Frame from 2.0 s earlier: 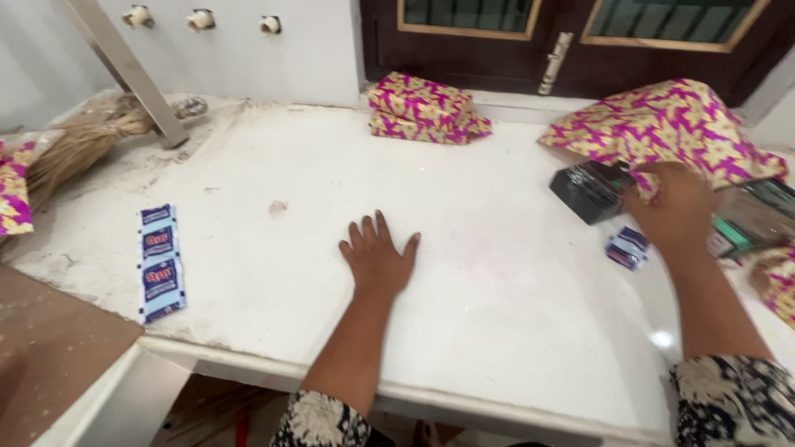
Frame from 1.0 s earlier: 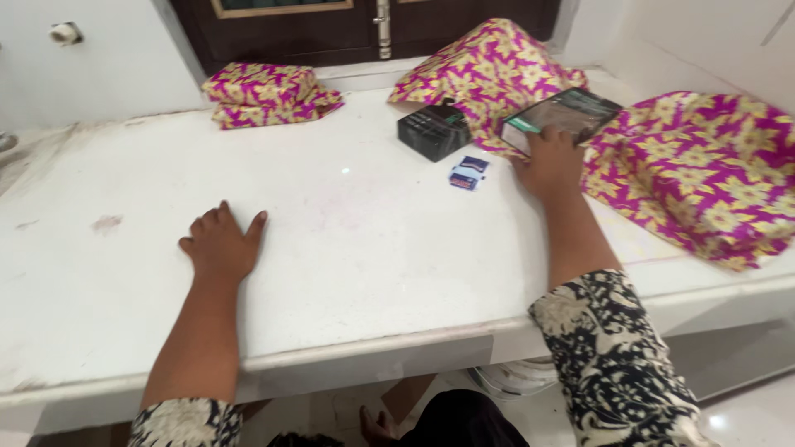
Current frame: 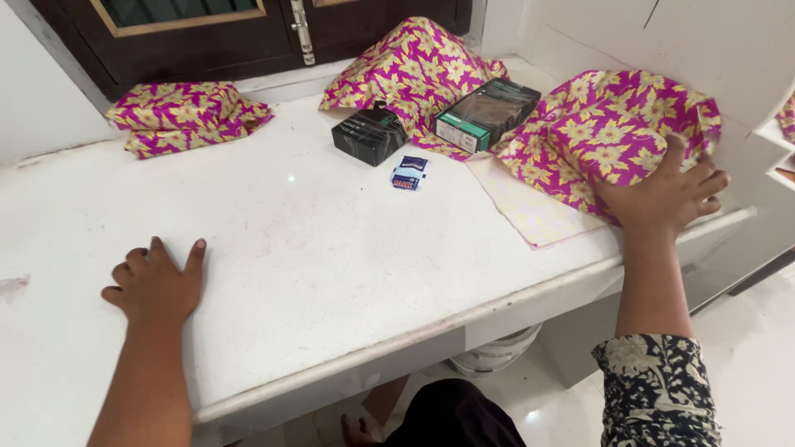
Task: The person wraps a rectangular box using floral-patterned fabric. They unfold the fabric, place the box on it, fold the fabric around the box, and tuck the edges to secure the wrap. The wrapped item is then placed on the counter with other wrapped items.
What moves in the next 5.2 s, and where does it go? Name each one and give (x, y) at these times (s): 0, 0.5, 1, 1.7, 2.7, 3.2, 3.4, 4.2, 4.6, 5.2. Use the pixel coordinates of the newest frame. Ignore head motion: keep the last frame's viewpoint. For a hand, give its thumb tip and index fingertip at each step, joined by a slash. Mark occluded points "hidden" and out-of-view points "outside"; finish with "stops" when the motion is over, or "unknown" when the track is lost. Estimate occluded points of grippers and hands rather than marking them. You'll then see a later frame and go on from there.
floral-wrapped gift box: hidden (720, 47) (405, 28) (282, 78) (262, 73) (277, 53) (282, 47) (272, 170) (283, 169) (196, 186)
pink floral wrapping sheet: (609, 137) (441, 162) stops
left hand: (199, 248)/(153, 244) (201, 239)/(154, 240) (211, 239)/(158, 240) (209, 234)/(154, 234) (209, 240)/(159, 239) (211, 242)/(159, 239) (211, 242)/(160, 240) (211, 243)/(158, 239) (211, 242)/(159, 238) (166, 223)/(135, 216)
right hand: (593, 181)/(678, 141) (688, 126)/(681, 74) (456, 47)/(420, 26) (316, 135)/(292, 90) (292, 85)/(280, 73) (301, 83)/(296, 46) (304, 80)/(302, 41) (291, 181)/(274, 142) (317, 188)/(297, 122) (243, 214)/(199, 130)

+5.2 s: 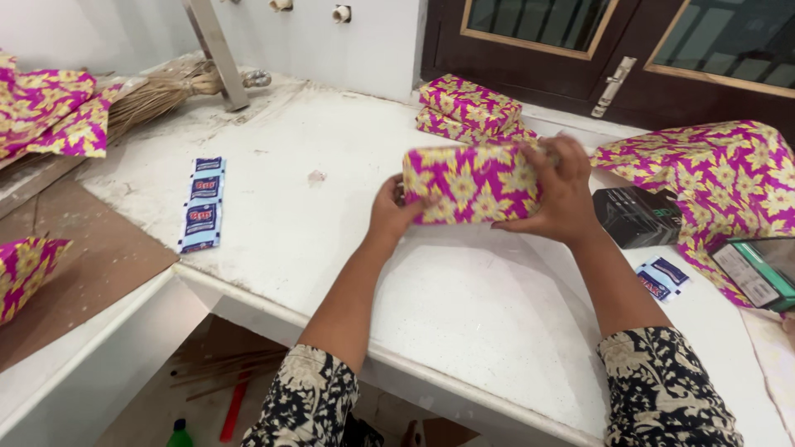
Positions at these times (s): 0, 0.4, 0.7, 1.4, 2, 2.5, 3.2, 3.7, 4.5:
floral-wrapped gift box: (475, 185) (459, 178) (475, 154) (487, 86) stops
pink floral wrapping sheet: outside outside outside outside outside outside outside outside (576, 268)
left hand: (436, 197)/(412, 178) (401, 179)/(393, 162) (410, 186)/(381, 173) (439, 200)/(413, 185) (447, 215)/(420, 198) (430, 222)/(409, 206) (429, 222)/(410, 209) (436, 218)/(411, 201) (449, 222)/(434, 201)
right hand: (496, 228)/(522, 152) (511, 205)/(512, 172) (515, 184)/(523, 163) (511, 97)/(549, 85) (593, 274)/(613, 232) (677, 290)/(719, 273) outside (709, 262)/(725, 228) (594, 313)/(597, 293)

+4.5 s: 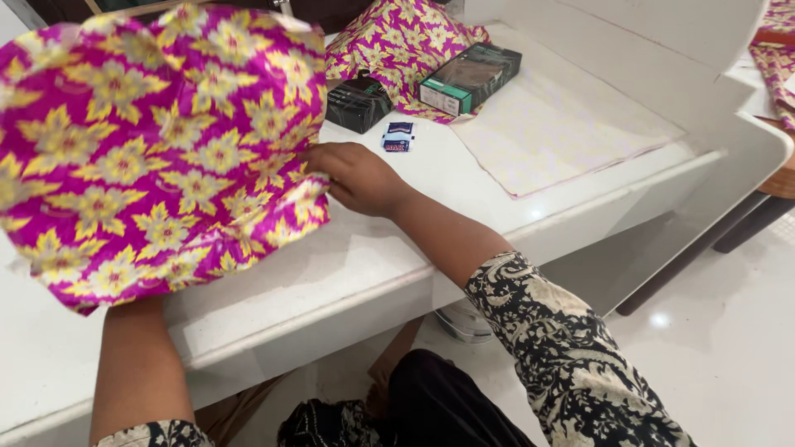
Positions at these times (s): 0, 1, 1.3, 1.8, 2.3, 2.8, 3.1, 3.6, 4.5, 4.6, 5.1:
pink floral wrapping sheet: (168, 155) (166, 217) (155, 195) (188, 127) (219, 135) (185, 195) (196, 198) (143, 231) (232, 174) (234, 175) (219, 185)
left hand: (182, 196)/(162, 188) (194, 255)/(129, 227) (154, 252)/(63, 252) (145, 225)/(46, 217) (128, 232)/(123, 222) (106, 239)/(92, 242) (149, 252)/(104, 249) (87, 243)/(76, 234) (176, 224)/(133, 214) (173, 225)/(134, 211) (161, 255)/(140, 218)
right hand: (322, 187)/(307, 170) (393, 151)/(386, 131) (405, 119)/(401, 111) (346, 22)/(346, 31) (333, 105)/(348, 108) (355, 126)/(367, 90) (363, 134)/(367, 98) (337, 133)/(337, 92) (284, 224)/(280, 174) (279, 205)/(280, 174) (293, 197)/(282, 171)

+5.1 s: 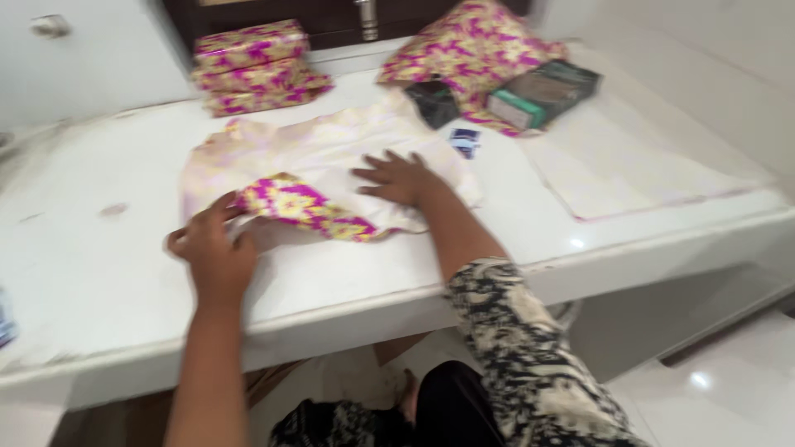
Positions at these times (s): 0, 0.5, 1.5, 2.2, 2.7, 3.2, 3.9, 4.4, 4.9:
pink floral wrapping sheet: (325, 174) (321, 174) (319, 188) (310, 193) (302, 198) (308, 194) (315, 194) (319, 201) (316, 205)
left hand: (242, 233)/(232, 196) (201, 247)/(196, 221) (308, 275)/(279, 268) (216, 309)/(222, 293) (173, 309)/(185, 294) (107, 336)/(133, 313) (274, 264)/(248, 230) (267, 188)/(239, 186) (236, 190)/(210, 168)
right hand: (362, 196)/(354, 170) (384, 196)/(380, 163) (381, 188)/(395, 152) (375, 186)/(392, 152) (374, 188)/(391, 153) (375, 188)/(389, 152) (343, 213)/(344, 173) (350, 229)/(354, 166) (352, 230)/(356, 165)

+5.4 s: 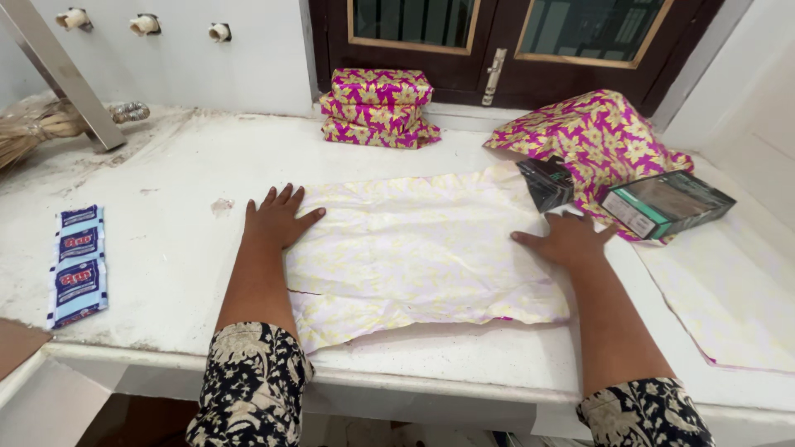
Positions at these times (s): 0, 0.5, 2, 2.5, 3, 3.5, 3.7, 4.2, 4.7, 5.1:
pink floral wrapping sheet: (410, 255) (417, 253) (423, 253) (401, 255) (404, 252) (407, 261) (396, 272) (403, 279) (396, 265) (378, 255)
black and green box: (667, 204) (667, 204) (524, 120) (453, 204) (460, 186) (471, 158) (414, 224) (407, 230) (421, 173) (405, 194)
left hand: (324, 214)/(300, 188) (316, 219)/(293, 191) (325, 193)/(300, 164) (330, 217)/(308, 202) (330, 220)/(310, 197) (333, 223)/(314, 200) (333, 224)/(314, 201) (330, 227)/(311, 202) (323, 227)/(297, 206) (310, 225)/(272, 226)
right hand: (509, 239)/(541, 211) (526, 239)/(536, 222) (524, 182)/(536, 164) (419, 271)/(441, 209) (431, 224)/(446, 187) (546, 169)/(519, 159) (480, 188)/(476, 184) (432, 288)/(431, 216) (428, 234)/(463, 175) (413, 258)/(438, 196)

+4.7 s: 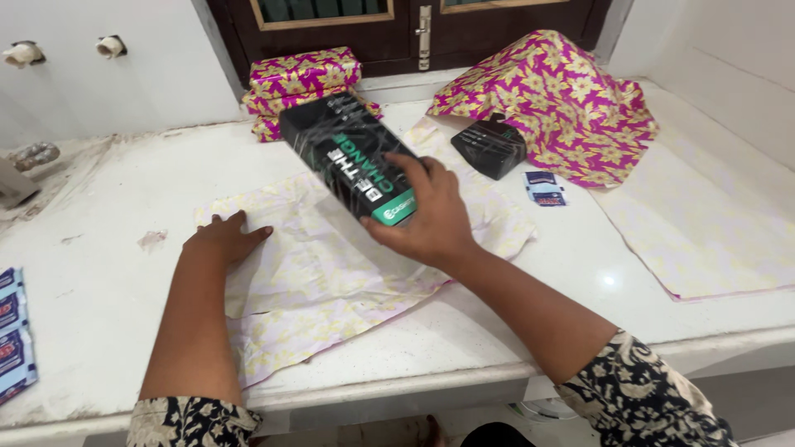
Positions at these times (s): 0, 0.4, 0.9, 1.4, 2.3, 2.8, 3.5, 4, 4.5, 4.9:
floral-wrapped gift box: (304, 71) (304, 71) (304, 71) (309, 52) (304, 50) (556, 73) (787, 212) hidden hidden hidden
floral-wrapped gift box: (273, 103) (273, 103) (273, 103) (288, 87) (278, 83) (507, 131) (710, 245) hidden hidden hidden
pink floral wrapping sheet: (348, 261) (323, 256) (303, 253) (246, 240) (250, 241) (310, 261) (333, 245) (302, 255) (294, 242) (302, 241)
black and green box: (352, 159) (343, 184) (359, 219) stops
left hand: (271, 232)/(240, 214) (256, 234)/(216, 242) (240, 193)/(232, 176) (265, 189)/(245, 162) (264, 179)/(244, 174) (289, 194)/(268, 197) (289, 201)/(271, 197) (279, 211)/(263, 212) (292, 223)/(261, 207) (292, 228)/(262, 211)
right hand: (369, 225)/(393, 155) (360, 253)/(375, 181) (335, 158)/(347, 125) (333, 119)/(302, 69) (318, 113)/(292, 46) (555, 169)/(568, 84) (565, 257)/(567, 235) (278, 151)/(282, 127) (281, 136)/(285, 126) (294, 125)/(287, 115)

